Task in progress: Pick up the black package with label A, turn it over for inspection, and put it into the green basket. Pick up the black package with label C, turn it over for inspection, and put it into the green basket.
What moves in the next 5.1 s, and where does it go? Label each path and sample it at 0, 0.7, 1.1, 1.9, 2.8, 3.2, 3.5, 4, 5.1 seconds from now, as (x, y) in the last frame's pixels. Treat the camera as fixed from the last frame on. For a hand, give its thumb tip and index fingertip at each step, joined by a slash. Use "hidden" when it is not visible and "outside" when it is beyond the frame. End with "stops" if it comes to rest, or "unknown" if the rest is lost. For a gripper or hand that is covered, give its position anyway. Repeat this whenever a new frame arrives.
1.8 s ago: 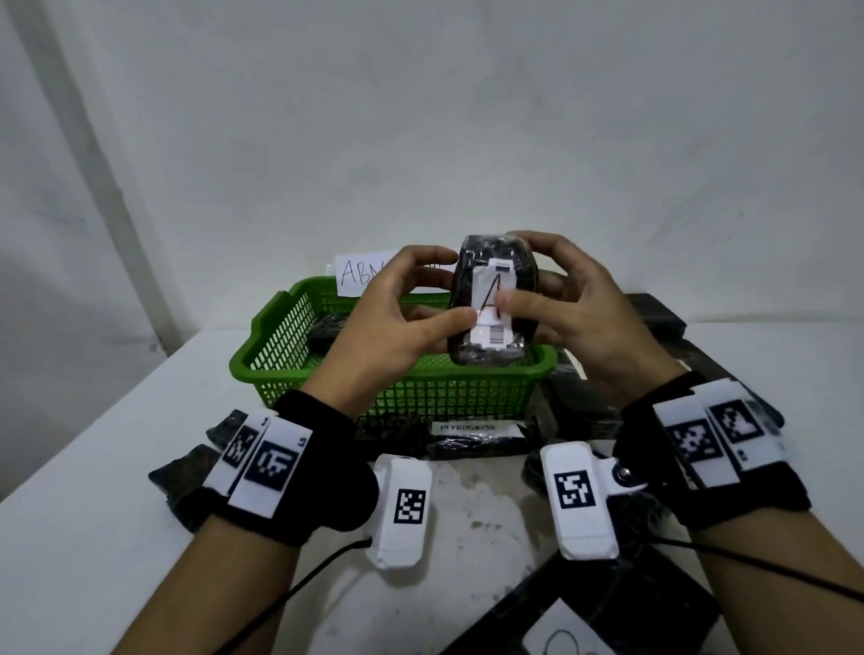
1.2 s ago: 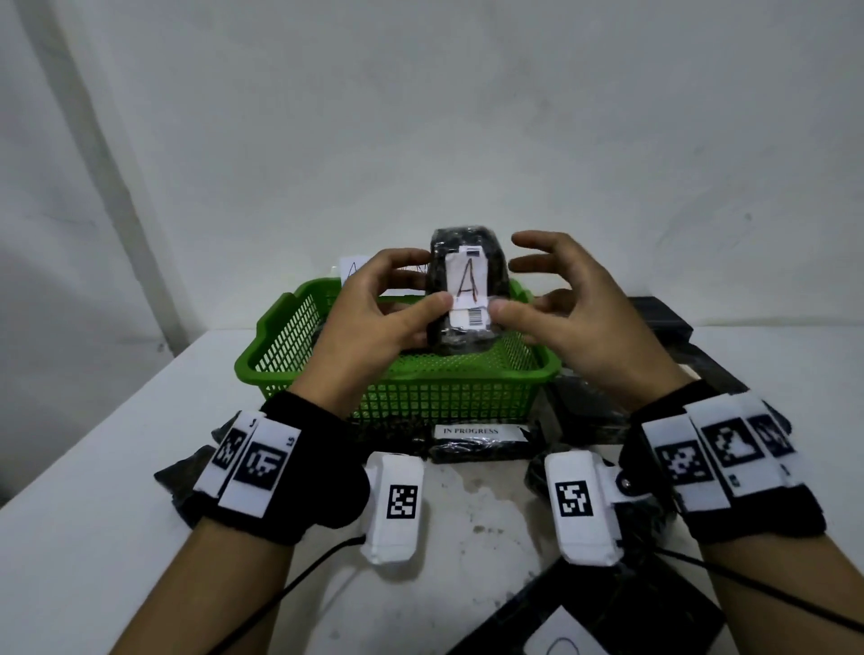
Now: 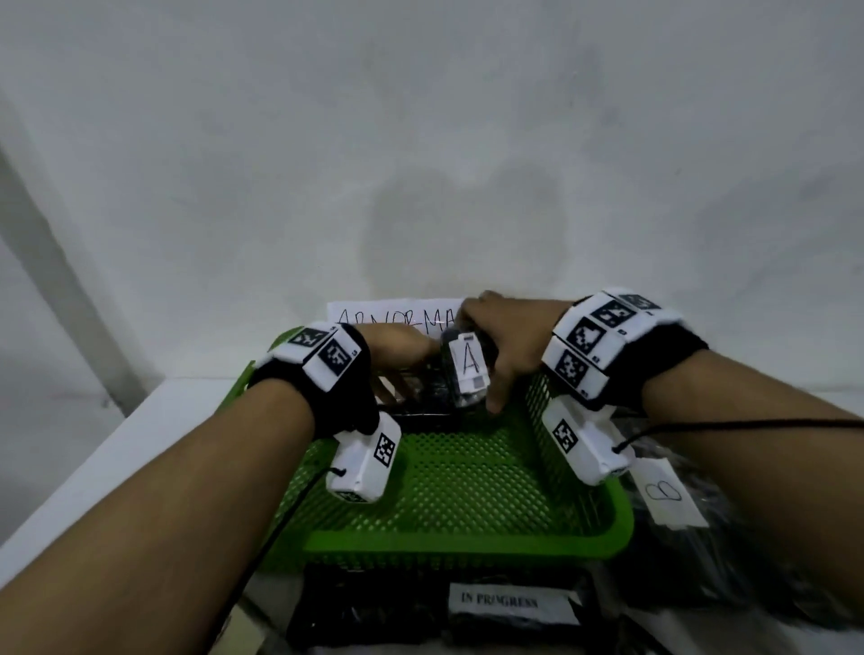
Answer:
small black package with white A label: (467, 366) (477, 297) (473, 297) (479, 410) (486, 425) stops
small black package with C label: outside outside outside outside outside outside outside outside (668, 564)
left hand: (445, 349)/(442, 374) (461, 314)/(452, 283) (462, 305)/(443, 289) (429, 374)/(425, 386) (367, 302)/(391, 314) (65, 413)/(115, 427) outside/(134, 636) (126, 561)/(168, 612) (575, 475)/(586, 449)
right hand: (490, 415)/(464, 335) (476, 257)/(478, 255) (467, 256)/(481, 231) (477, 417)/(473, 386) (426, 376)/(433, 350) (177, 642)/(234, 596) outside/(197, 588) outside/(133, 579) (638, 504)/(620, 434)

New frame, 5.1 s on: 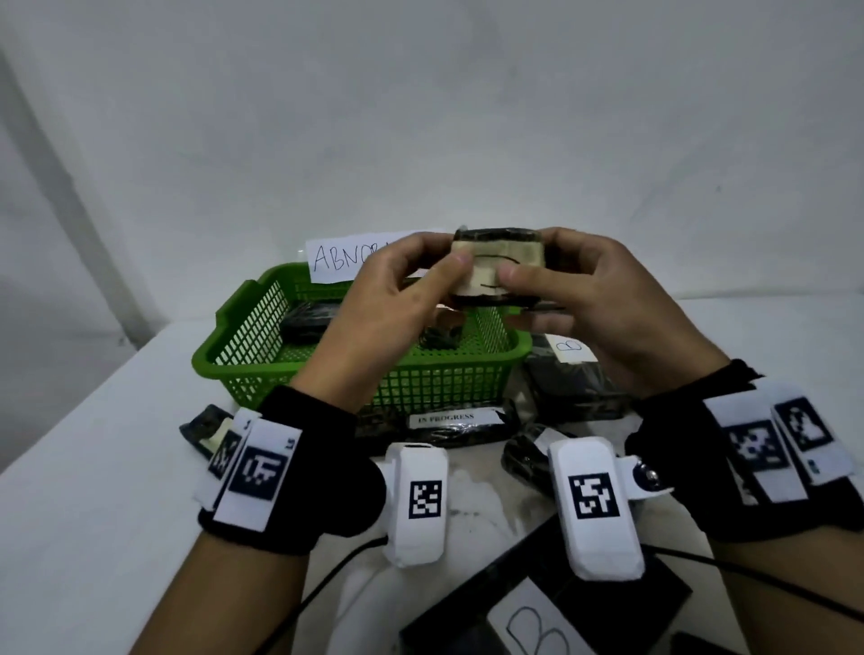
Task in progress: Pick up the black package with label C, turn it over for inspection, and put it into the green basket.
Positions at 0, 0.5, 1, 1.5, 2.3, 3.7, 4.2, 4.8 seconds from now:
small black package with C label: (497, 266) (468, 283) (471, 274) (482, 276) (478, 302) (487, 290) (509, 282) (511, 267)
left hand: (460, 253)/(474, 252) (450, 284)/(462, 289) (458, 280)/(460, 274) (462, 280)/(465, 269) (467, 306)/(452, 278) (457, 271)/(460, 256) (462, 286)/(483, 254) (455, 263)/(471, 246)
right hand: (499, 268)/(498, 248) (471, 289)/(483, 261) (470, 277)/(487, 243) (492, 269)/(479, 262) (476, 285)/(480, 259) (483, 301)/(491, 245) (508, 265)/(517, 247) (506, 273)/(503, 240)

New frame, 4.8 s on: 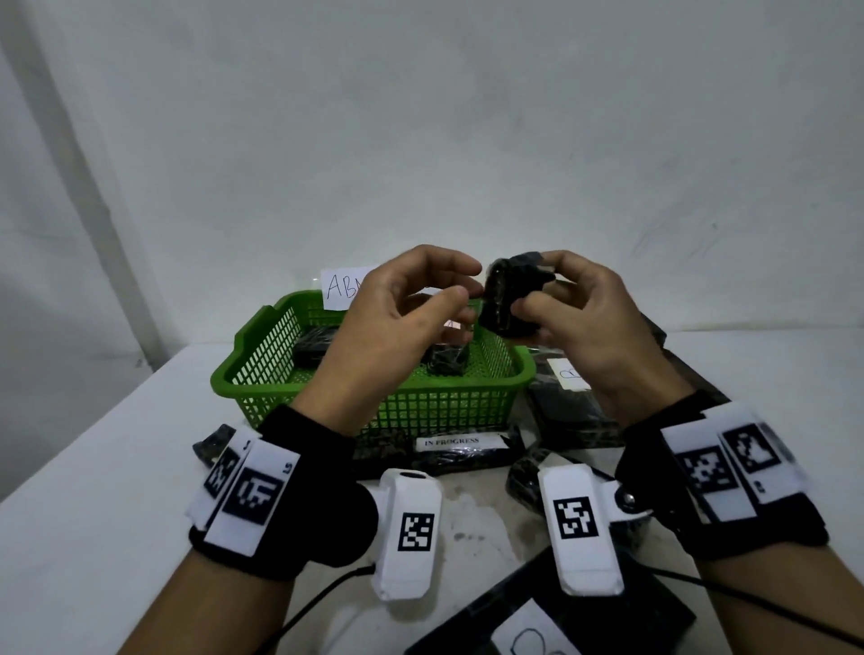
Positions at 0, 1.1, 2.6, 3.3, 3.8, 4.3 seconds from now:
small black package with C label: (514, 294) (501, 293) (459, 291) (312, 284) (294, 361) (296, 365)
left hand: (463, 290)/(478, 274) (488, 311)/(480, 252) (443, 305)/(428, 282) (271, 225)/(272, 222) (250, 267)/(252, 270) (170, 263)/(172, 273)
right hand: (511, 300)/(507, 270) (527, 264)/(510, 257) (472, 292)/(466, 251) (315, 294)/(327, 273) (297, 367)/(314, 348) (245, 287)/(260, 286)

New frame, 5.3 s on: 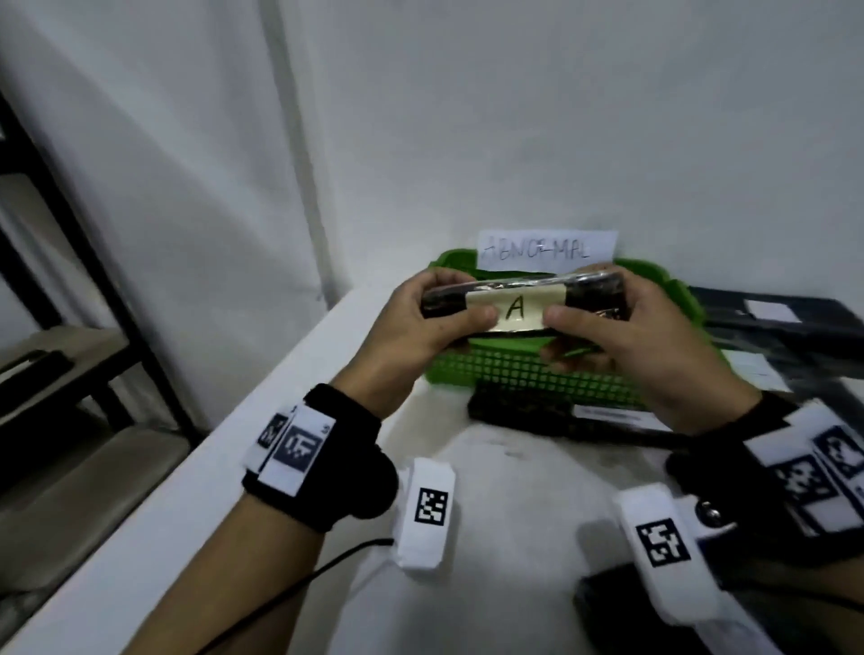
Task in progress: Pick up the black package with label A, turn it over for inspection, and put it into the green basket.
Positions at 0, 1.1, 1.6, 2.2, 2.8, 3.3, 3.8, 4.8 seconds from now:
long black package with cream A label: (524, 305) (702, 285) (688, 297) (695, 283) (685, 291) (704, 285) (703, 308) (696, 296)
left hand: (491, 315)/(475, 289) (672, 247)/(637, 275) (655, 300)/(640, 270) (656, 284)/(646, 264) (641, 268)/(649, 266) (641, 276)/(651, 252) (671, 313)/(673, 283) (704, 263)/(725, 271)
right hand: (546, 311)/(555, 293) (723, 288)/(763, 285) (706, 303)/(753, 268) (727, 286)/(756, 257) (735, 276)/(731, 272) (736, 271)/(756, 270) (720, 297)/(767, 266) (724, 292)/(712, 263)

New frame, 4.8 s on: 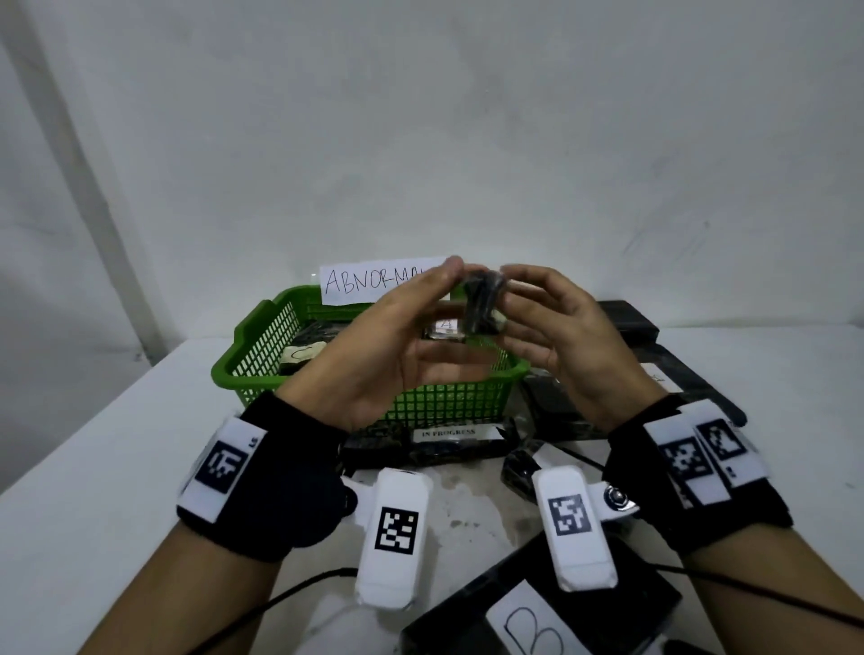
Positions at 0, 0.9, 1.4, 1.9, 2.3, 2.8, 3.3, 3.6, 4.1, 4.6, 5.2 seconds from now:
long black package with cream A label: (482, 303) (481, 287) (503, 282) (473, 274) (470, 299) (514, 313) (489, 281) (465, 299) (420, 298) (357, 307) (357, 352)
left hand: (462, 268)/(497, 276) (472, 298)/(465, 269) (489, 337)/(477, 290) (455, 321)/(449, 306) (416, 253)/(453, 283) (492, 361)/(489, 311) (481, 334)/(464, 288) (440, 322)/(439, 275) (369, 271)/(383, 280) (326, 257)/(323, 279) (346, 310)/(341, 332)
right hand: (503, 296)/(498, 272) (484, 309)/(496, 234) (490, 303)/(503, 271) (502, 267)/(455, 261) (458, 328)/(473, 271) (512, 265)/(523, 259) (517, 246)/(479, 218) (487, 300)/(443, 271) (506, 249)/(487, 236) (394, 328)/(384, 301) (401, 362)/(395, 357)

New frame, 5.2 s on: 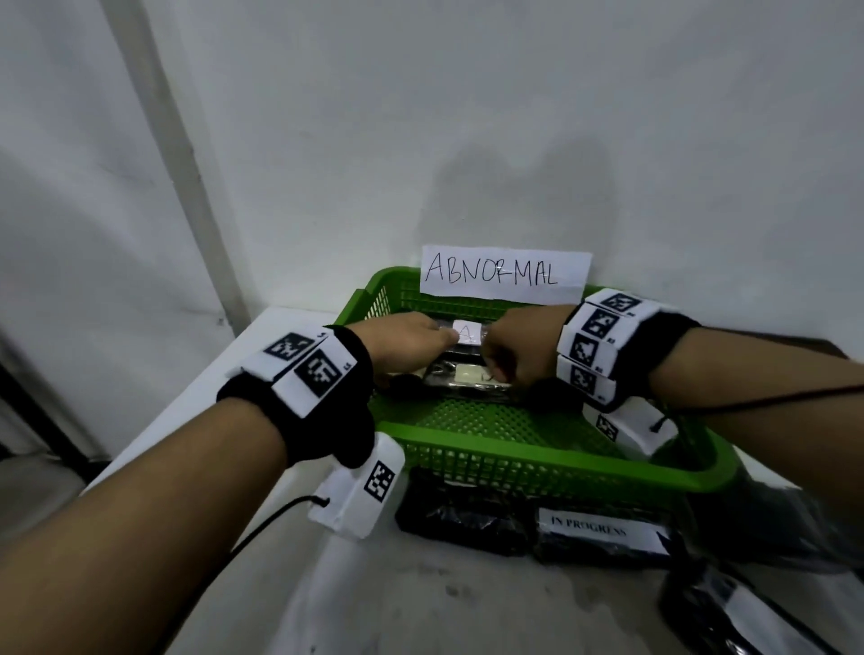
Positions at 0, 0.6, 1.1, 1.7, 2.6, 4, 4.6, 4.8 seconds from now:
long black package with cream A label: (466, 375) (496, 406) (496, 406) (496, 406) (496, 406) (496, 406) (496, 406) hidden
black package with blue A on square label: (466, 515) (466, 515) (472, 518) (562, 406) (777, 385) (754, 424) (758, 412) (764, 407)
left hand: (460, 324)/(446, 342) (500, 331)/(499, 340) (428, 553)/(426, 513) (502, 401)/(521, 406) (775, 423)/(699, 345) (772, 443)/(733, 380) (781, 409)/(735, 379) (772, 425)/(726, 393)
right hand: (514, 388)/(506, 380) (522, 379)/(559, 396) (517, 575)/(496, 508) (642, 457)/(628, 409) (862, 430)/(843, 389) (769, 445)/(845, 376) (832, 419)/(845, 400) (807, 431)/(849, 401)

